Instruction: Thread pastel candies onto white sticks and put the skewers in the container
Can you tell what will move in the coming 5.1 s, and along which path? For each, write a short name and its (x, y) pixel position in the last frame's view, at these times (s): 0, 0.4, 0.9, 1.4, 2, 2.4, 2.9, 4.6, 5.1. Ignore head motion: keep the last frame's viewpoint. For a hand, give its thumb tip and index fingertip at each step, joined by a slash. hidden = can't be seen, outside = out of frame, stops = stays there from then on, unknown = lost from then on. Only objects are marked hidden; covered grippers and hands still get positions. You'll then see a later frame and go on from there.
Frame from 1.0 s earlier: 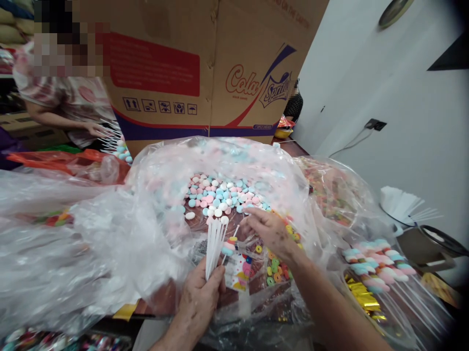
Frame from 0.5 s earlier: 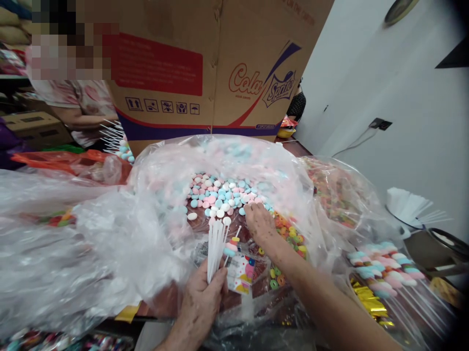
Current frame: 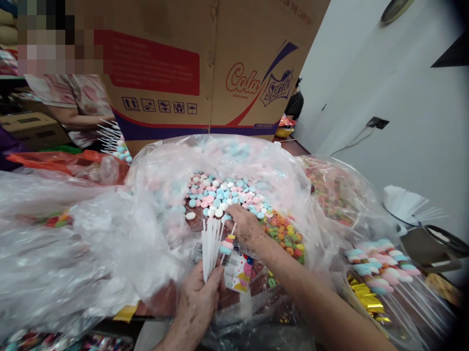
blue and white marshmallow: hidden hidden (242, 228) (242, 228) (240, 225) (243, 223) (248, 220) (225, 243) (231, 238)
right hand: (231, 220)/(225, 217) (237, 232)/(233, 234) (256, 232)/(247, 233) (245, 227)/(239, 225) (242, 225)/(238, 226) (241, 228)/(237, 230) (247, 219)/(249, 215) (230, 247)/(216, 237) (262, 226)/(260, 230)

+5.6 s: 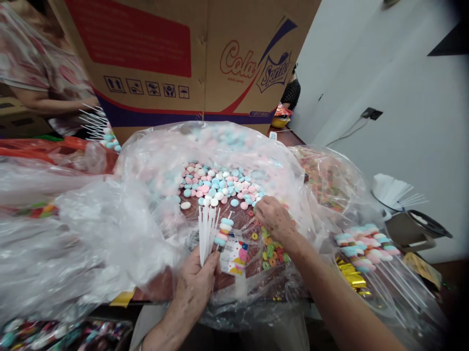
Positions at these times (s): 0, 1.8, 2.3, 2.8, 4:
pink and blue candy skewer: (223, 234) (226, 244) (224, 237) stops
blue and white marshmallow: (226, 224) (230, 239) (227, 229) stops
green gummy ring: hidden (234, 234) (231, 221) stops
left hand: (218, 251)/(216, 263) (220, 254)/(224, 256) (221, 251)/(218, 257) (222, 250)/(220, 255) (222, 253)/(223, 254)
right hand: (256, 210)/(255, 216) (233, 238)/(228, 236) (245, 205)/(240, 204) (237, 201)/(233, 199) (239, 209)/(237, 203)

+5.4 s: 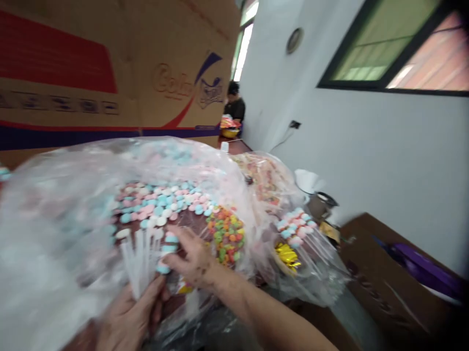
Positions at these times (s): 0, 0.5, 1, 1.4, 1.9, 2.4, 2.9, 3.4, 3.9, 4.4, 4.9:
bundle of white sticks: (141, 263) (144, 261) (147, 258) (145, 263) (130, 265) (135, 262) (140, 262) stops
pink and blue candy skewer: (168, 253) (275, 203) (292, 230) hidden hidden hidden hidden hidden hidden hidden hidden
white stick with pink candies: hidden hidden hidden (171, 248) (160, 248) (165, 247) (168, 249) stops
round pastel marshmallow: (171, 237) (277, 190) hidden hidden hidden hidden hidden hidden hidden hidden hidden
right hand: (165, 258)/(165, 227) (271, 207)/(265, 187) (291, 220)/(286, 214) (187, 249)/(183, 253) (172, 227)/(167, 231) (185, 228)/(176, 231) (212, 233)/(212, 240) (199, 231)/(197, 233) (191, 223)/(189, 227) (199, 233)/(200, 238) (202, 229)/(195, 230)

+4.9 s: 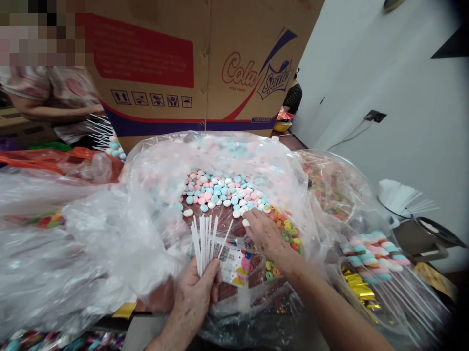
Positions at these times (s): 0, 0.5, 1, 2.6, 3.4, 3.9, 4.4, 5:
bundle of white sticks: (203, 245) (204, 245) (203, 245) (217, 245) (215, 245) (212, 244) (213, 245) (220, 247)
white stick with pink candies: (226, 239) (226, 239) (226, 239) (233, 244) (229, 247) (226, 247) (228, 247) (233, 250)
pink and white marshmallow: (246, 223) (247, 227) (247, 226) (246, 223) (237, 230) (225, 249) (226, 250) (232, 252)
left hand: (223, 256)/(218, 275) (223, 258)/(218, 274) (223, 257)/(217, 274) (228, 262)/(227, 267) (223, 260)/(225, 262) (221, 258)/(223, 256) (222, 260)/(226, 258) (226, 263)/(231, 261)
right hand: (251, 226)/(243, 225) (251, 226)/(245, 227) (249, 226)/(245, 227) (244, 223)/(245, 220) (242, 234)/(231, 223) (249, 232)/(240, 223) (258, 226)/(256, 229) (247, 230)/(245, 223)

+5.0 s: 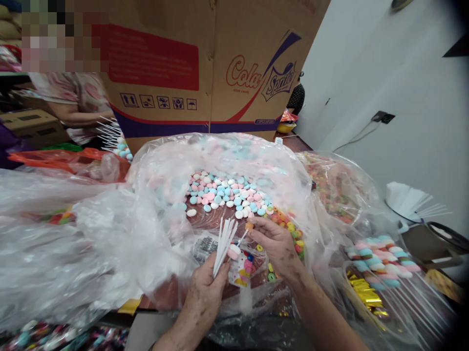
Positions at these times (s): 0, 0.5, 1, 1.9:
right hand: (249, 231)/(247, 224) (251, 232)/(249, 225) (253, 236)/(252, 235) (258, 226)/(261, 228)

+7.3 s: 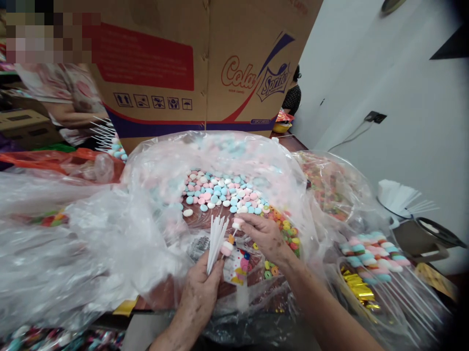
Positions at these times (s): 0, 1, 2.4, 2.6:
pink and white marshmallow: (238, 223) (226, 236) stops
left hand: (222, 259)/(226, 256) (220, 254)/(223, 251) (223, 254)/(219, 266) (225, 255)/(220, 269)
right hand: (238, 223)/(232, 220) (239, 244)/(233, 224) (245, 251)/(235, 244) (245, 251)/(236, 244)

